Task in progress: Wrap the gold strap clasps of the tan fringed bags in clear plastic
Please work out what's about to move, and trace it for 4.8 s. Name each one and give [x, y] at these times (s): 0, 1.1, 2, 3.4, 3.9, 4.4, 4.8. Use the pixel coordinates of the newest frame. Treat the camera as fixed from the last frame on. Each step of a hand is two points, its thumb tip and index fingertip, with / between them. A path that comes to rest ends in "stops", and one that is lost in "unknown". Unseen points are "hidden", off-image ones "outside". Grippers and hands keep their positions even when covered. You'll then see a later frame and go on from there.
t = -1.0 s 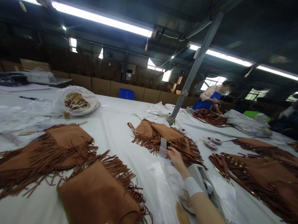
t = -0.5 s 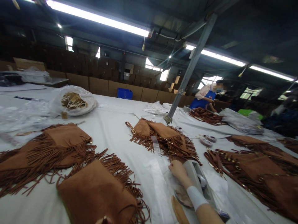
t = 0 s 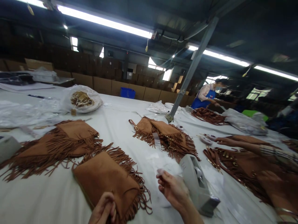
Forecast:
tan fringed suede bag: [107, 180] [103, 183] [102, 183] [106, 177] [105, 185] stops
small clear plastic wrap: [162, 172] [125, 206] [133, 193] hidden [127, 203] outside outside
left hand: [113, 200]/[116, 202] [123, 207]/[119, 218] [119, 205]/[118, 210] [122, 209]/[121, 197] outside/[114, 222] outside outside
right hand: [161, 172]/[159, 173] outside [133, 194]/[132, 195] unknown

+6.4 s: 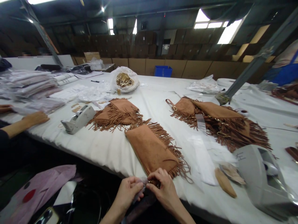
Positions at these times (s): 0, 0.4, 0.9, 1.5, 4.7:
small clear plastic wrap: [143, 184] [139, 181] [135, 183] [135, 182] hidden
left hand: [145, 181]/[142, 184] [140, 179]/[142, 185] [140, 186]/[140, 183] [139, 182]/[137, 180] unknown
right hand: [149, 183]/[149, 179] [145, 184]/[140, 182] [144, 181]/[141, 182] [145, 181]/[141, 183] outside

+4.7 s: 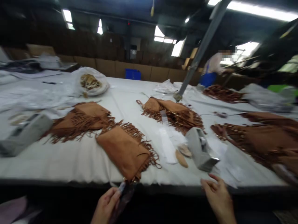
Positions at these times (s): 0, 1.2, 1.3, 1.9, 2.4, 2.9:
right hand: [198, 179]/[204, 175] [117, 185]/[124, 177] [117, 186]/[124, 177] [125, 188]/[127, 176] [116, 194]/[127, 175] [119, 188]/[128, 171]

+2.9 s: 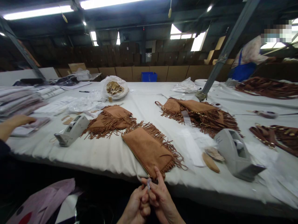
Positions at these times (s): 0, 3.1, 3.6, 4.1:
tan fringed suede bag: [147, 151] [120, 111] stops
tan fringed suede bag: [197, 106] [198, 103] [196, 95] [150, 112]
small clear plastic wrap: [149, 184] [134, 116] [134, 116] hidden
right hand: [150, 180]/[155, 168] [205, 117]/[207, 113] [193, 89]/[191, 94] [164, 109]/[160, 113]

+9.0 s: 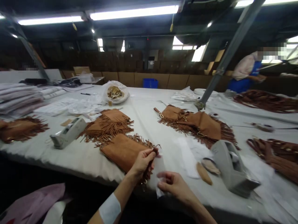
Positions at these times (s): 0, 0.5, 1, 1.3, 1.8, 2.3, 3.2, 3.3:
tan fringed suede bag: [125, 152] [122, 155] [125, 157] [124, 157] [130, 157] [131, 157] [131, 155] [131, 155]
long clear plastic sleeve: [160, 177] [163, 185] [164, 196] [170, 186] [179, 174] [172, 178] [169, 176] [168, 176]
left hand: [158, 151]/[160, 154] [161, 158]/[163, 163] [167, 172]/[168, 175] [160, 161]/[163, 163] [165, 187]/[168, 189] [158, 183]/[161, 187] [156, 180]/[158, 185] [157, 180]/[158, 187]
right hand: [160, 187]/[159, 180] [161, 190]/[157, 194] [164, 191]/[162, 199] [166, 187]/[166, 187] [170, 173]/[169, 178] [170, 175]/[170, 178] [174, 174]/[174, 171] [173, 173]/[174, 170]

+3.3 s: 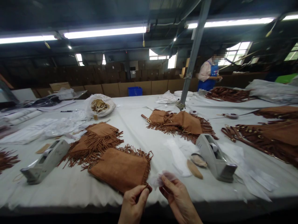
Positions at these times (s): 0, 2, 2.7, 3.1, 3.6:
tan fringed suede bag: [120, 169] [115, 160] [121, 165] [121, 165] [121, 169]
long clear plastic sleeve: [159, 180] [158, 137] [157, 157] [131, 207] [129, 212]
left hand: [149, 188]/[152, 196] [154, 176]/[153, 166] [145, 172]/[149, 174] [128, 179]/[140, 197] [129, 210]/[132, 214]
right hand: [163, 177]/[164, 173] [153, 160]/[152, 163] [146, 170]/[145, 175] [145, 191]/[137, 187] [144, 193]/[135, 190]

